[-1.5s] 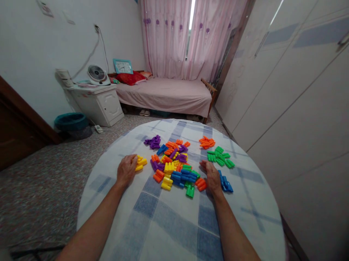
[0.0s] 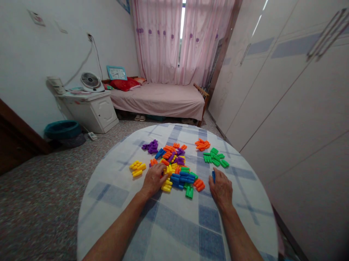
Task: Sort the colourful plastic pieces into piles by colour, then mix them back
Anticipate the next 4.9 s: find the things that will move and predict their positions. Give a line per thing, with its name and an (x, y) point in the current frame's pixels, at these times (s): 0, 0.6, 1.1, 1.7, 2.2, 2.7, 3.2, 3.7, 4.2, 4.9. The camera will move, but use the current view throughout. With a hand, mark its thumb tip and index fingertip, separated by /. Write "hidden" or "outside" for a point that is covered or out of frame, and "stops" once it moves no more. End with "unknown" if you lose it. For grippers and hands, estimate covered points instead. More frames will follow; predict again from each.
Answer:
yellow plastic piece: (169, 170) (140, 157) (133, 163) stops
yellow plastic piece: (167, 186) (167, 186) (167, 186) (167, 186) (165, 187) (144, 162) (142, 160) stops
left hand: (167, 174)/(168, 170) (142, 160)/(140, 152) (134, 162)/(132, 160) (167, 189)/(169, 181) (167, 192)/(168, 184) (149, 164)/(147, 158) stops
right hand: (212, 176)/(214, 169) (213, 176)/(214, 169) (213, 177)/(214, 169) (213, 176)/(214, 168) (213, 177)/(215, 169) (213, 176)/(214, 169) (213, 176)/(214, 168) (213, 177)/(214, 169) (213, 176)/(214, 168) (184, 179)/(185, 169)

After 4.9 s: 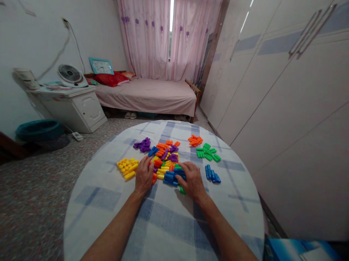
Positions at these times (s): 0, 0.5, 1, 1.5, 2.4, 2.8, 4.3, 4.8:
blue plastic piece: (182, 174) (181, 174) (215, 170) (215, 170) hidden hidden hidden hidden
blue plastic piece: (177, 171) (177, 171) (177, 171) (177, 171) (216, 163) (217, 168) stops
right hand: (179, 176)/(178, 166) (180, 176)/(180, 167) (214, 169)/(214, 167) (188, 177)/(187, 169) (216, 166)/(218, 161) (216, 169)/(218, 167) (171, 183)/(167, 173) (168, 186)/(165, 176)

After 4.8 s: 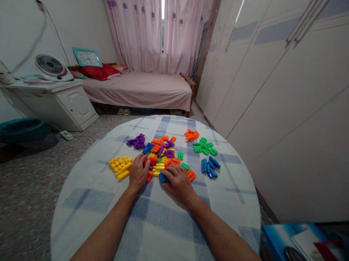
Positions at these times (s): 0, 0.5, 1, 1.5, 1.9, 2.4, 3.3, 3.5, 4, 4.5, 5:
blue plastic piece: (162, 177) (193, 157) (209, 161) (208, 161) (208, 161) (208, 161) hidden hidden hidden hidden hidden
blue plastic piece: (168, 177) (168, 177) (168, 177) (168, 177) (167, 176) (186, 164) (218, 163) (221, 163) (217, 161) (217, 161) hidden
orange plastic piece: (191, 175) (191, 175) (191, 175) (191, 175) (191, 175) (191, 175) (191, 175) (191, 175) (191, 175) (189, 174) (193, 152)
right hand: (164, 183)/(161, 173) (193, 163)/(195, 157) (210, 163)/(211, 158) (172, 179)/(171, 169) (170, 182)/(169, 172) (188, 169)/(189, 161) (219, 163)/(222, 162) (220, 163)/(224, 161) (197, 166)/(196, 161) (189, 176)/(188, 168) (193, 156)/(193, 149)

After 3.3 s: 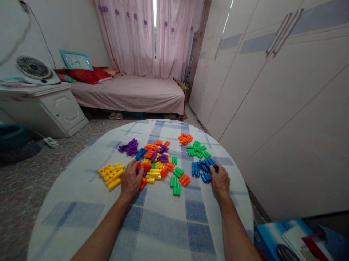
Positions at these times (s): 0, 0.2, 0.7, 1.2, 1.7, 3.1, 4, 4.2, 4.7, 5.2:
orange plastic piece: (184, 180) (184, 180) (184, 180) (183, 178) (186, 156) hidden (178, 132) (178, 132) hidden hidden
orange plastic piece: (166, 144) (166, 144) (166, 144) (166, 144) (166, 144) (166, 144) (167, 143) (167, 143) (174, 131) (172, 131)
right hand: (212, 166)/(215, 164) (213, 166)/(217, 163) (191, 170)/(190, 164) (183, 181)/(182, 172) (187, 160)/(186, 153) unknown

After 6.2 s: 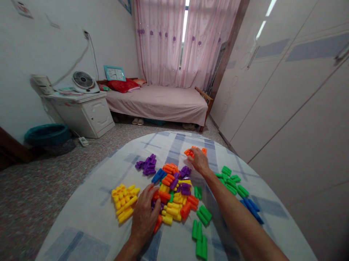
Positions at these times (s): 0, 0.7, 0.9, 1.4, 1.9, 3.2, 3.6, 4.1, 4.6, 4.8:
orange plastic piece: (172, 167) (172, 167) (172, 167) (175, 163) (206, 158) (204, 161) (204, 161) (204, 161) hidden hidden
orange plastic piece: (167, 170) (167, 170) (167, 170) (167, 170) (167, 170) (167, 169) (171, 168) (211, 154) (206, 157) (207, 159)
right hand: (190, 157)/(189, 152) (193, 158)/(192, 154) (176, 166)/(175, 162) (178, 163)/(178, 159) (209, 159)/(210, 158) (169, 170)/(168, 166) (174, 167)/(172, 165) (214, 155)/(214, 154) (205, 158)/(205, 155) (183, 162)/(184, 158)

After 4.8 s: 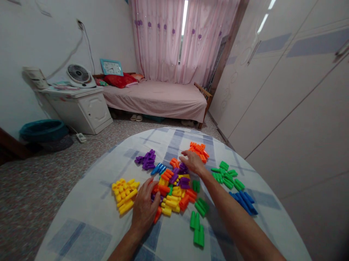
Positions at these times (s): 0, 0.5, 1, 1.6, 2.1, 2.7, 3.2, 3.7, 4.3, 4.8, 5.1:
orange plastic piece: (174, 163) (174, 161) (197, 148) (199, 150) stops
blue plastic piece: (158, 170) (158, 170) (158, 170) (158, 170) (155, 171) (174, 159) (240, 191) (251, 202) stops
green plastic piece: (238, 186) (238, 186) (238, 186) (238, 186) (238, 186) (238, 186) (238, 186) (238, 186) (240, 184) (233, 173) (233, 172)
right hand: (182, 157)/(183, 153) (174, 161)/(176, 159) (196, 150)/(197, 147) (198, 150)/(197, 147) (155, 173)/(158, 165) (175, 163)/(173, 154) (244, 194)/(240, 183) (246, 215)/(240, 200) (239, 187)/(242, 181) (232, 177)/(232, 172) (216, 183)/(219, 174)

